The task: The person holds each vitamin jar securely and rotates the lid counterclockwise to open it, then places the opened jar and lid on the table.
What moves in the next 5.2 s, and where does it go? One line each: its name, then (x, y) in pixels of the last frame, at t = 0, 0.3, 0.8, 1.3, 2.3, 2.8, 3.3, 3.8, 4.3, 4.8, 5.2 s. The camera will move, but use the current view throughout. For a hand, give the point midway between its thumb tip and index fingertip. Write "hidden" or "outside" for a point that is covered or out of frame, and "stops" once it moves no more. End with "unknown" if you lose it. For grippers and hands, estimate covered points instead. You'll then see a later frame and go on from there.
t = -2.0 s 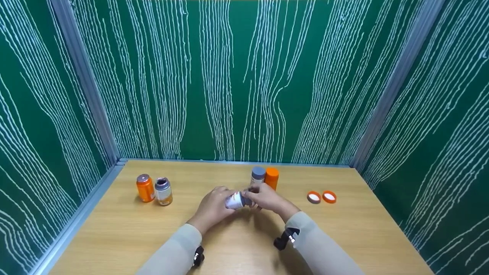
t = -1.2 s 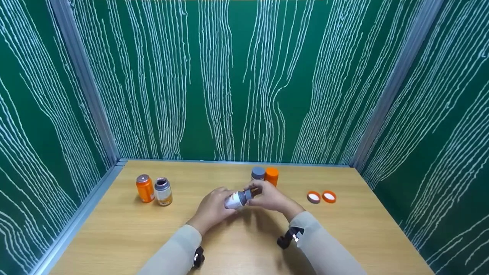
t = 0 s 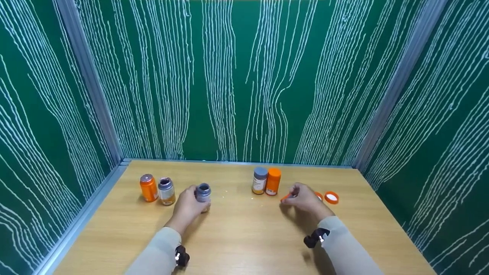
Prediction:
gray vitamin jar with white label: (203, 196) (197, 196) (190, 196) (190, 195) (189, 195) (184, 193) (184, 191) (184, 195) stops
gray lid with orange rim: (287, 198) (293, 198) (298, 198) (300, 197) (300, 197) (302, 196) (306, 195) stops
left hand: (214, 194) (208, 193) (201, 193) (202, 194) (200, 197) (195, 201) (207, 202) (234, 188) (243, 181) (250, 188) (251, 187)
right hand: (296, 196) (301, 196) (307, 201) (309, 201) (308, 201) (311, 196) (290, 169) (272, 168) (267, 170) (267, 172) (263, 170)

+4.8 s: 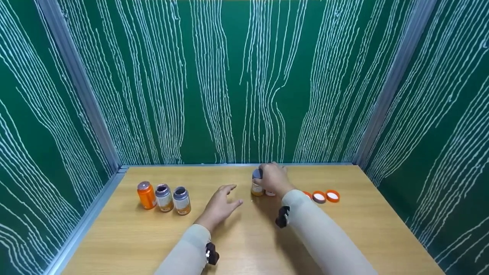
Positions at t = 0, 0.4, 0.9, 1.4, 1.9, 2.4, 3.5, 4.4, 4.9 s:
gray vitamin jar with white label: (257, 186) (253, 182) (241, 188) (235, 193) (236, 198) (240, 201) (237, 203) stops
gray lid with orange rim: (258, 173) (254, 171) (246, 177) (243, 183) (245, 191) (250, 199) (246, 199) stops
left hand: (249, 190) (250, 190) (249, 188) (249, 191) (250, 197) (252, 201) (251, 204) stops
right hand: (266, 173) (262, 171) (253, 176) (251, 182) (253, 188) (255, 190) (252, 194) (254, 186) (251, 194)

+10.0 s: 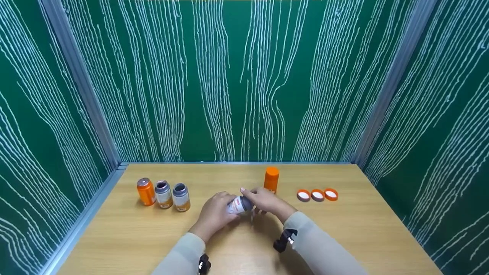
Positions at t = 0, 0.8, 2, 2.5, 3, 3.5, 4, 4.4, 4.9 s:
gray vitamin jar with white label: (182, 198) (182, 198) (182, 198) (182, 198) (182, 198) (182, 198) (182, 198) (176, 190) (175, 190)
gray vitamin jar with white label: (236, 205) (236, 206) (228, 201) (219, 201) (212, 198) (204, 198) (196, 199) (192, 197) (190, 195)
gray lid with orange rim: (247, 202) (247, 203) (257, 197) (276, 197) (285, 195) (286, 195) (288, 195) stops
left hand: (248, 205) (249, 206) (240, 200) (230, 199) (221, 200) (215, 203) (206, 200) (203, 201) (201, 203)
right hand: (253, 194) (253, 198) (265, 196) (284, 197) (294, 195) (295, 195) (298, 194) (297, 192) (292, 180)

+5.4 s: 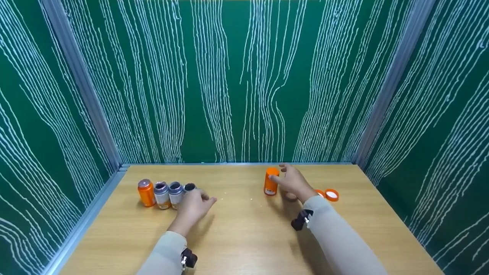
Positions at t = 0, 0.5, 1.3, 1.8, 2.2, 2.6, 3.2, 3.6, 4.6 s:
orange vitamin jar: (270, 183) (270, 184) (266, 185) (251, 188) (242, 190) (239, 191) (238, 193) stops
orange lid: (272, 171) (272, 172) (271, 175) (259, 178) (251, 181) (246, 184) (248, 190) stops
left hand: (224, 198) (244, 182) (253, 188) (255, 189) (255, 190) (252, 189) (252, 191) (253, 193) (253, 197)
right hand: (285, 170) (280, 169) (277, 172) (265, 176) (256, 180) (253, 183) (253, 181) (252, 186) (251, 191)

